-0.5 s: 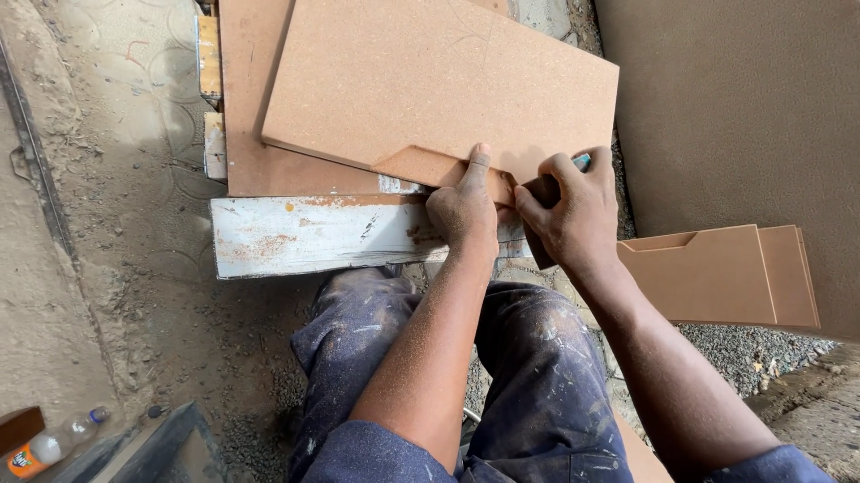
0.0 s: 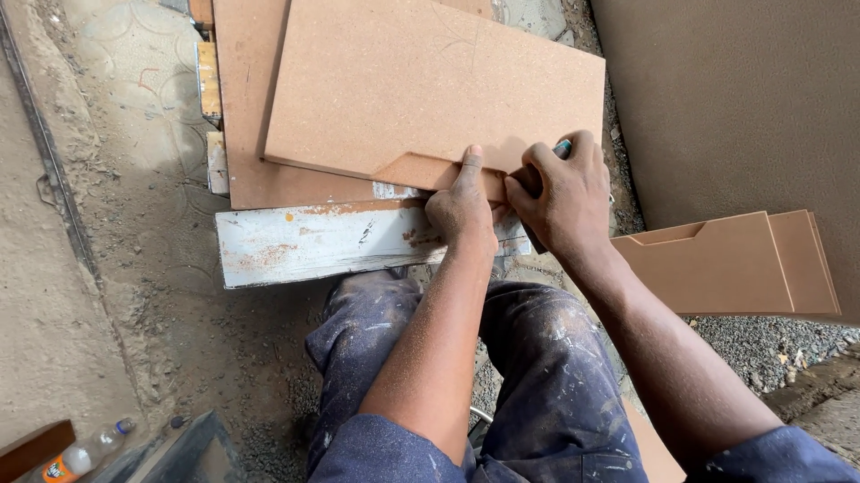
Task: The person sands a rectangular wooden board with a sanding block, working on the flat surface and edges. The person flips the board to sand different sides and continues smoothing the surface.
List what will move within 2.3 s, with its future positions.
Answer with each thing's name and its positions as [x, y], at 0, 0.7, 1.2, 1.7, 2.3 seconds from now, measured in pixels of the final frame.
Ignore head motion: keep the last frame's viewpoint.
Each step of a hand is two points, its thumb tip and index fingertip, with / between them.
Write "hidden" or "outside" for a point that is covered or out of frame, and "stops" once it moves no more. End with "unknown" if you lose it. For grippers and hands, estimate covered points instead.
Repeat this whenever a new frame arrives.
rectangular MDF board with recessed handle notch: [434, 94] [462, 99] [461, 110] stops
blue sanding block with dark sandpaper: [539, 184] [550, 157] [563, 161] [578, 176] [559, 167]
right hand: [509, 186]/[534, 167] [527, 171]/[542, 162] [538, 178]/[555, 165] [542, 186]/[563, 167] [521, 171]/[545, 151]

